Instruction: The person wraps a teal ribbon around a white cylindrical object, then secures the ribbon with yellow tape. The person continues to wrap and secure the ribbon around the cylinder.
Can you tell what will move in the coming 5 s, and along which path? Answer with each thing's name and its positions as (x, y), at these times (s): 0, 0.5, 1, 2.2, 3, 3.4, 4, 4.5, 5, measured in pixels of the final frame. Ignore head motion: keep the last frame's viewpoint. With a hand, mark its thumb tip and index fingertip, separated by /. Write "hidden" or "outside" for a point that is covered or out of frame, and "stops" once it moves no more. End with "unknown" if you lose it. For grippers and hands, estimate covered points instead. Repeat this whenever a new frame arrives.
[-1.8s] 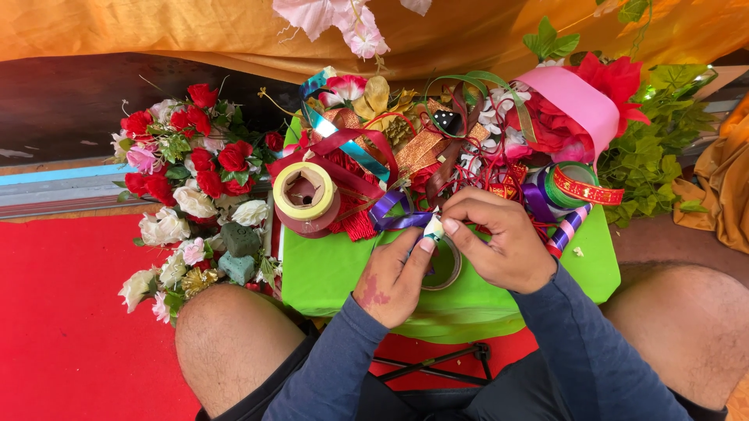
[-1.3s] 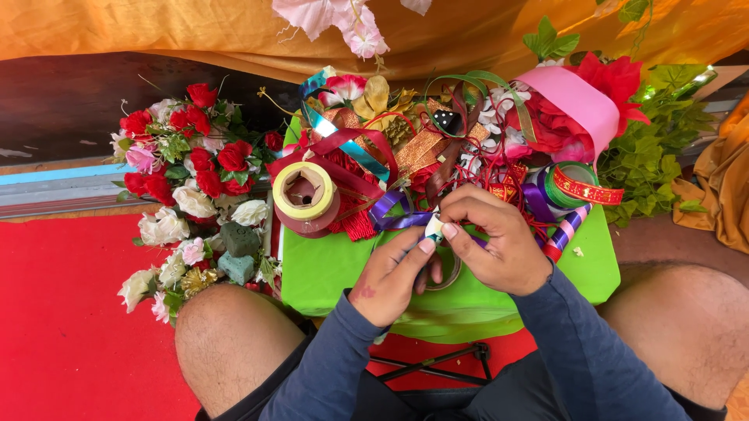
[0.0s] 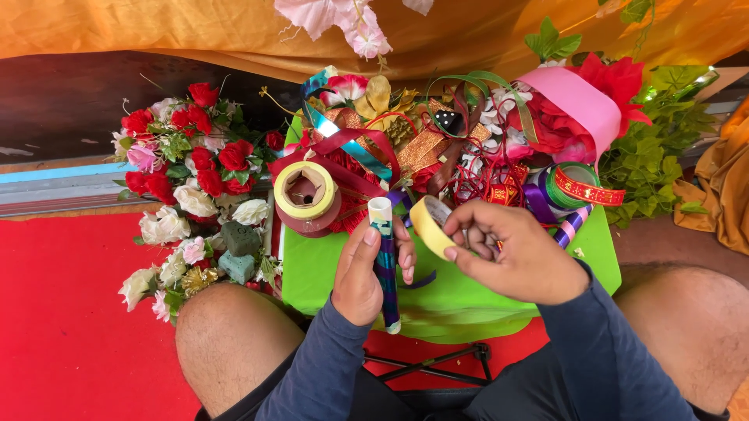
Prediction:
white tube wrapped in teal and purple ribbon: (386, 267) (396, 258) (405, 260) (437, 268) (420, 260) (425, 260) (430, 260) (440, 269) (440, 267)
yellow tape roll: (435, 227) (448, 208) (429, 211) (409, 215) stops
left hand: (374, 228)/(407, 235) (380, 240)/(420, 219) (394, 275)/(427, 239) (440, 286)/(436, 255) (417, 278)/(423, 250) (423, 278)/(428, 253) (430, 280)/(430, 252) (443, 289)/(436, 255) (445, 286)/(435, 254)
right hand: (456, 254)/(449, 233) (455, 222)/(462, 211) (449, 240)/(459, 210) (446, 217)/(447, 212) (439, 224)/(440, 210) (448, 219)/(444, 221) (443, 222)/(445, 218) (448, 225)/(449, 229) (448, 222)/(446, 228)

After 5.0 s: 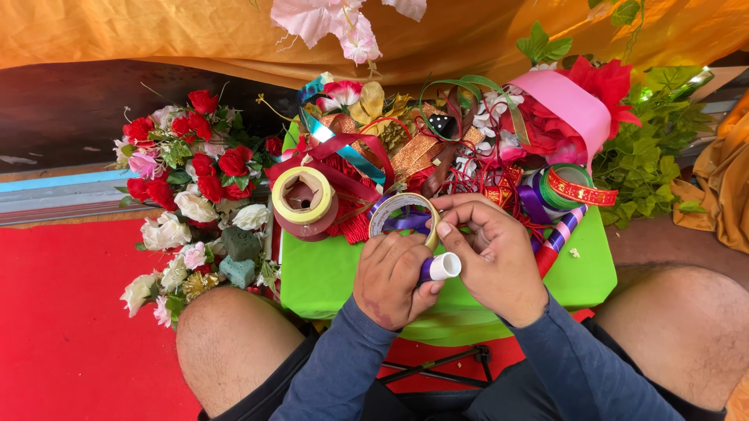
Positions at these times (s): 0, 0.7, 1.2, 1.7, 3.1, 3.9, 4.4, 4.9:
white tube wrapped in teal and purple ribbon: (435, 269) (439, 267) (414, 270) (343, 258) (382, 275) (381, 275) (383, 275) (410, 244)
yellow tape roll: (404, 223) (404, 223) (397, 220) (433, 245) (422, 254) stops
small piece of yellow tape: hidden hidden (465, 190) hidden (439, 220) hidden hidden (447, 237)
left hand: (441, 287)/(431, 256) (443, 284)/(433, 253) (415, 288)/(415, 258) (317, 240)/(359, 233) (362, 231)/(396, 254) (362, 229)/(396, 252) (367, 230)/(398, 255) (418, 238)/(431, 235)
right hand: (444, 225)/(441, 230) (446, 221)/(442, 227) (433, 229)/(461, 189) (430, 290)/(405, 272) (433, 228)/(440, 211) (433, 225)/(445, 204) (441, 230)/(442, 228) (442, 243)/(452, 232)

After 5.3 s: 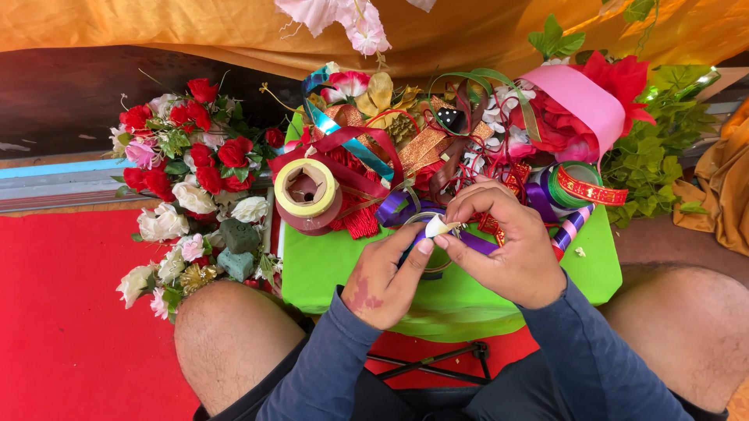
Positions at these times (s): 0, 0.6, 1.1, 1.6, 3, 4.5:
white tube wrapped in teal and purple ribbon: (419, 241) (416, 240) (413, 237) (412, 236) (416, 233) (402, 272)
left hand: (428, 236)/(443, 230) (427, 243)/(427, 229) (426, 239)/(423, 229) (424, 239)/(419, 230) (423, 242)/(417, 222) (406, 231)/(432, 241)
right hand: (439, 235)/(458, 223) (443, 228)/(452, 217) (434, 230)/(434, 227) (429, 227)/(433, 225) (428, 234)/(439, 198) (457, 226)/(448, 197)

